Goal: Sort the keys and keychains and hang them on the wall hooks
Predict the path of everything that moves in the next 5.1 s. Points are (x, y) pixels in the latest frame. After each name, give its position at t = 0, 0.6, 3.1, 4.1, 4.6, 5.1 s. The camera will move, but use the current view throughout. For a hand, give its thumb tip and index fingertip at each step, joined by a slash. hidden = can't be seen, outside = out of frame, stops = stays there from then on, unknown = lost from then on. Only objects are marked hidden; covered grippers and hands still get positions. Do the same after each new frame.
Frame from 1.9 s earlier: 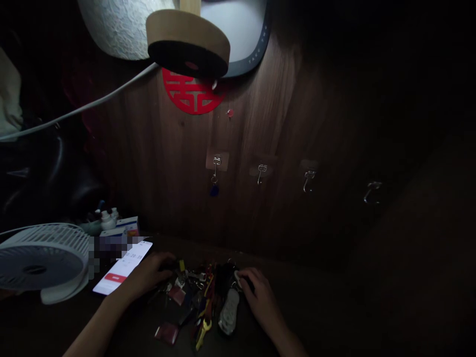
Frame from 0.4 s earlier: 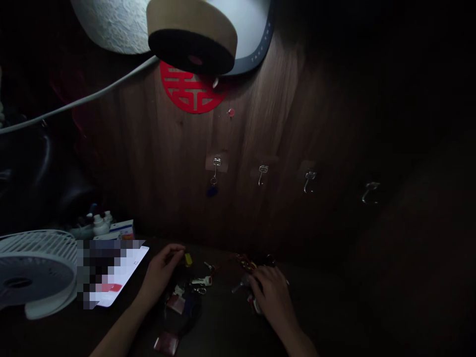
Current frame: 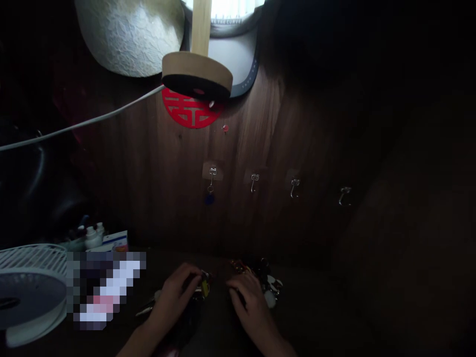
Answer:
small yellow tag keychain: (205, 287) (204, 290) (258, 203) (251, 202) stops
left hand: (200, 276)/(203, 279) (210, 290)/(210, 291) unknown
right hand: (234, 290)/(226, 288) (212, 303)/(212, 290) (249, 196)/(254, 198) (226, 287)/(218, 280) (209, 308)/(198, 287) (222, 298)/(217, 282)

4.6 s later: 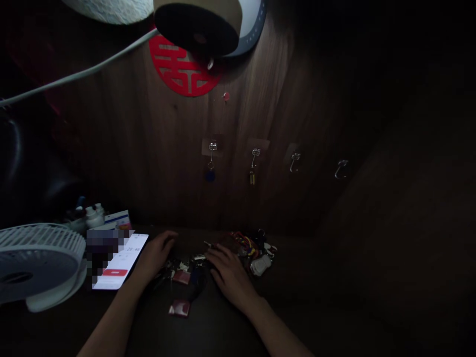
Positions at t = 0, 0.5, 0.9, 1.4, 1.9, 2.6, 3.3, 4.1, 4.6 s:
blue fob keychain with clasp: (196, 276) (196, 276) (196, 276) (196, 276) (196, 276) (211, 260) (218, 254) stops
key bunch with colorful cord and gray fob: (251, 252) (251, 252) (264, 251) (268, 250) stops
left hand: (174, 239)/(179, 237) (186, 254)/(193, 253) (193, 261)/(199, 256) (194, 251)/(196, 255) (185, 247)/(190, 246) (203, 260)/(210, 261) (203, 268)/(209, 265) (203, 264)/(209, 260) (215, 266)/(225, 257)
right hand: (215, 271)/(204, 255) (226, 263)/(221, 250) (239, 255)/(237, 245) (242, 248)/(241, 244) (225, 262)/(214, 251) (224, 263)/(220, 261) (226, 256)/(225, 259) (227, 253)/(225, 257) (225, 249)/(225, 256)

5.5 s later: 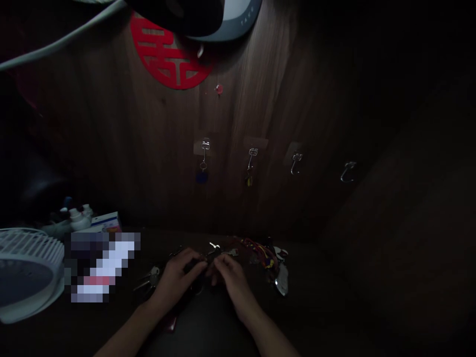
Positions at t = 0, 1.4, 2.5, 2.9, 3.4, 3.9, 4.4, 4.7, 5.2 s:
blue fob keychain with clasp: (209, 264) (205, 264) (207, 264) (206, 264) (184, 253) (199, 180) (201, 178) (204, 182) (203, 179)
left hand: (204, 263)/(206, 267) (202, 252)/(199, 262) (199, 253)/(204, 248) (197, 250)/(199, 248) (191, 232)/(190, 238) (205, 171)/(198, 155) (207, 172)/(201, 166) (202, 188)/(198, 183) (183, 245)/(186, 243)
right hand: (214, 257)/(213, 268) (205, 272)/(210, 263) (207, 268)/(214, 269) (207, 271)/(213, 270) (217, 266)/(217, 267) (218, 271)/(214, 271) stops

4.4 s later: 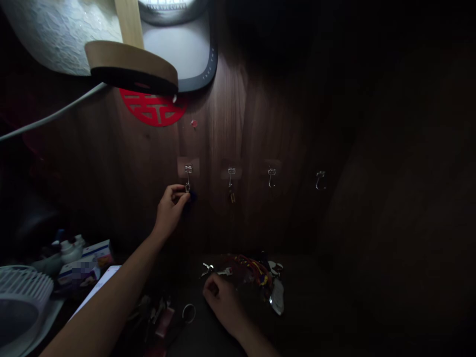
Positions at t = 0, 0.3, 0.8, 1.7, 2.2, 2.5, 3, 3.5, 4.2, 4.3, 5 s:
red card keychain with large ring: (155, 351) (155, 351) (155, 351) (155, 351) (153, 355) (165, 347) (176, 330) (168, 332) (164, 333) stops
left hand: (189, 194)/(185, 189) (187, 209)/(184, 204) (170, 267)/(174, 265) (149, 288)/(157, 285) (157, 294)/(165, 292) (160, 302)/(171, 296) (171, 301)/(180, 287) (173, 299)/(182, 284) (173, 293)/(178, 310) (173, 295)/(183, 298) (171, 287)/(176, 291)
right hand: (207, 292)/(203, 293) (207, 292)/(204, 293) (204, 292)/(203, 294) (195, 296)/(193, 295) (189, 311)/(184, 307) (197, 296)/(193, 297) (188, 288)/(191, 288) (184, 287)/(189, 287) (185, 286)/(190, 292) (185, 285)/(191, 291) (186, 289)/(186, 294)

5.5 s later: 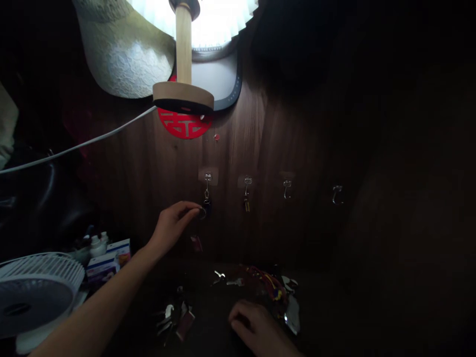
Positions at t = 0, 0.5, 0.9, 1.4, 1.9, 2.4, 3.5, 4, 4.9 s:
red card keychain with large ring: (196, 243) (207, 218) (203, 221) stops
small set of long silver keys: (178, 313) (178, 313) (178, 313) (178, 313) (178, 313) (178, 313) (189, 307) (188, 311) (188, 311)
left hand: (198, 210)/(200, 209) (207, 187)/(208, 188) (206, 191)/(207, 191) (195, 217)/(195, 214) (179, 280)/(183, 279) (176, 295)/(185, 284) (190, 277)/(186, 281) (189, 271)/(189, 276) (201, 275)/(200, 276)

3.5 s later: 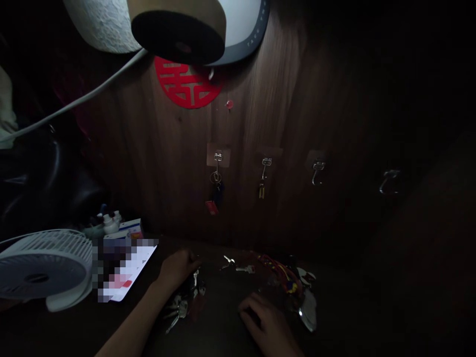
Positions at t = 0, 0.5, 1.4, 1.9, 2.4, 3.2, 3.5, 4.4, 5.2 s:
red card keychain with metal clasp: (197, 305) (199, 307) (198, 312) (192, 299) hidden hidden hidden (220, 217) (216, 222)
small set of long silver keys: (196, 291) (194, 298) (194, 298) (198, 303) stops
left hand: (198, 261)/(195, 265) (197, 256)/(197, 261) (209, 262)/(208, 261) (210, 251)/(213, 248) (218, 261)/(218, 259) (239, 293)/(243, 294) (223, 248)/(224, 255) (220, 183)/(218, 187) (212, 221)/(209, 214)
right hand: (244, 312)/(239, 318) (243, 312)/(238, 317) (244, 312)/(239, 317) (245, 313)/(239, 316) (250, 293)/(244, 295) (245, 282)/(241, 287) (245, 272)/(240, 279) (230, 289)/(227, 296) (229, 292)/(225, 299)

